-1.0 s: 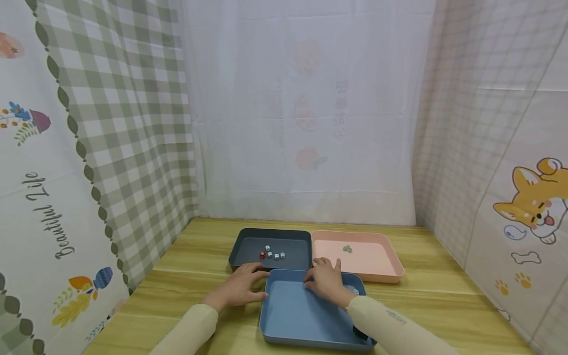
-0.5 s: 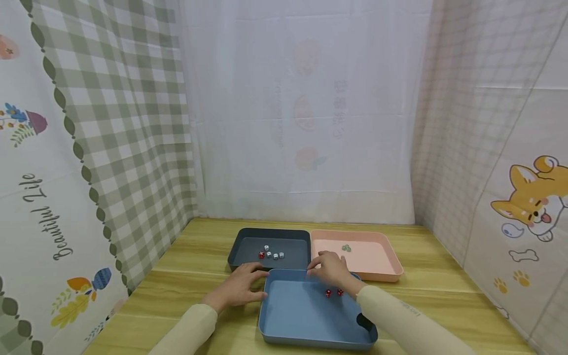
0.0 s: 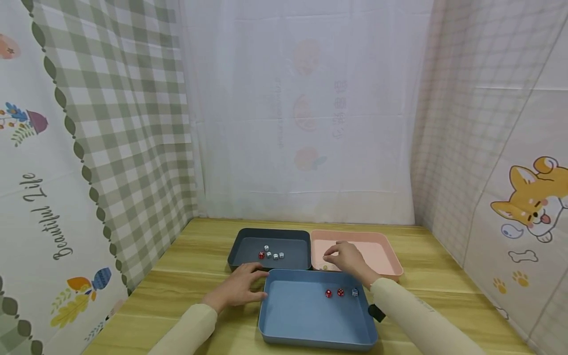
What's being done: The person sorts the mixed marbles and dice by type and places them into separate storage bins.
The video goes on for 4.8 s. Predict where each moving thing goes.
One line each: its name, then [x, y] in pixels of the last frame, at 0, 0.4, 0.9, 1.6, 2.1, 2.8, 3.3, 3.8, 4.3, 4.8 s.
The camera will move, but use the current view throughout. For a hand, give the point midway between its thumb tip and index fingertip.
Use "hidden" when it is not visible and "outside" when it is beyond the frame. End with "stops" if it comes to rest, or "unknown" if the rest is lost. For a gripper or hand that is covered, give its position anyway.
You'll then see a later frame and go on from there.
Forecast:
clear greenish marble: [324, 257] [347, 255] [352, 258] [321, 268] stops
left hand: [272, 287] [272, 287] [272, 288] [272, 287] [274, 281] [308, 267] [328, 280] [332, 289] [336, 297] [334, 298]
right hand: [331, 261] [353, 258] [360, 261] [363, 258] [363, 265] [366, 281] stops

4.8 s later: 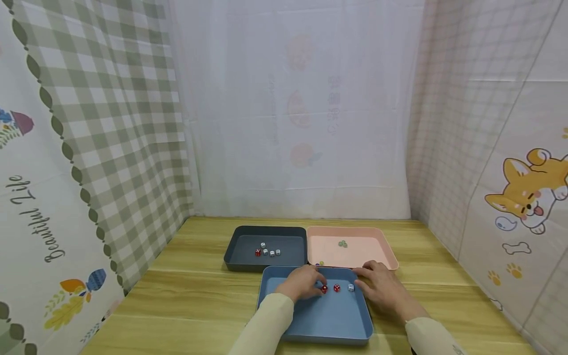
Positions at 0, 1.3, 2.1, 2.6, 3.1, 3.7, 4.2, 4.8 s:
red die: [324, 288] [308, 267] [270, 247] [254, 248] [252, 255] stops
left hand: [330, 294] [314, 275] [274, 254] [256, 253] [256, 246] [277, 236] [313, 239] [340, 268]

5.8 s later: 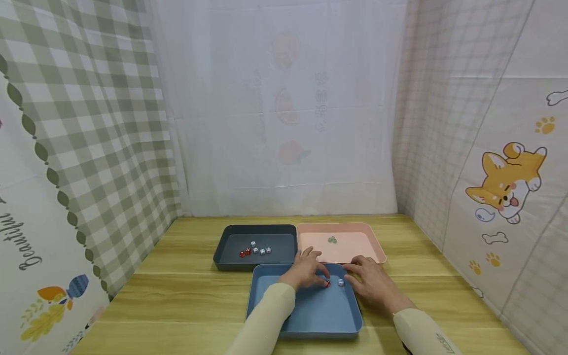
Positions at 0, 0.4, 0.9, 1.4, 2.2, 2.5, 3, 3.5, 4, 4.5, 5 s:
red die: [327, 283] [327, 283] [327, 282] [324, 274] [313, 261] [307, 257] [292, 246] [274, 239] [262, 240] [251, 248] [251, 253]
left hand: [334, 285] [333, 286] [334, 285] [331, 279] [319, 266] [313, 261] [298, 250] [280, 244] [267, 244] [257, 254] [258, 250]

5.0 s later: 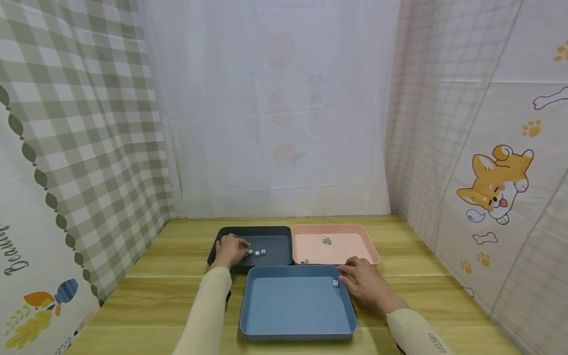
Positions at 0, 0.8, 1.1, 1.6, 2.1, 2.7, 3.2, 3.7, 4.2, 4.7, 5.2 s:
white die: [335, 283] [335, 283] [335, 283] [335, 283] [335, 283] [335, 283] [335, 283] [336, 284] [333, 282] [329, 272] [316, 257]
left hand: [253, 252] [269, 241] [281, 239] [304, 242] [319, 256] [334, 273] [339, 282] [341, 287] [339, 284] [335, 275] [322, 262]

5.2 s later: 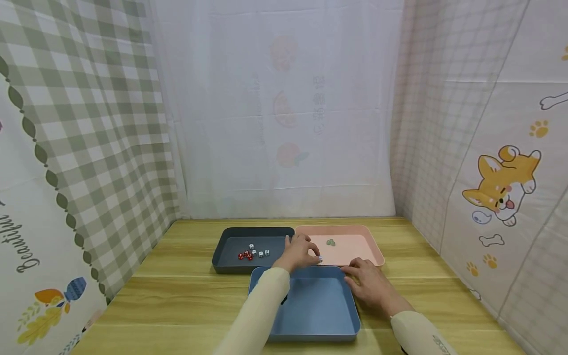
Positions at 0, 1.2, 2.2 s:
white die: [319, 258] [285, 243] hidden
left hand: [326, 263] [290, 246] unknown

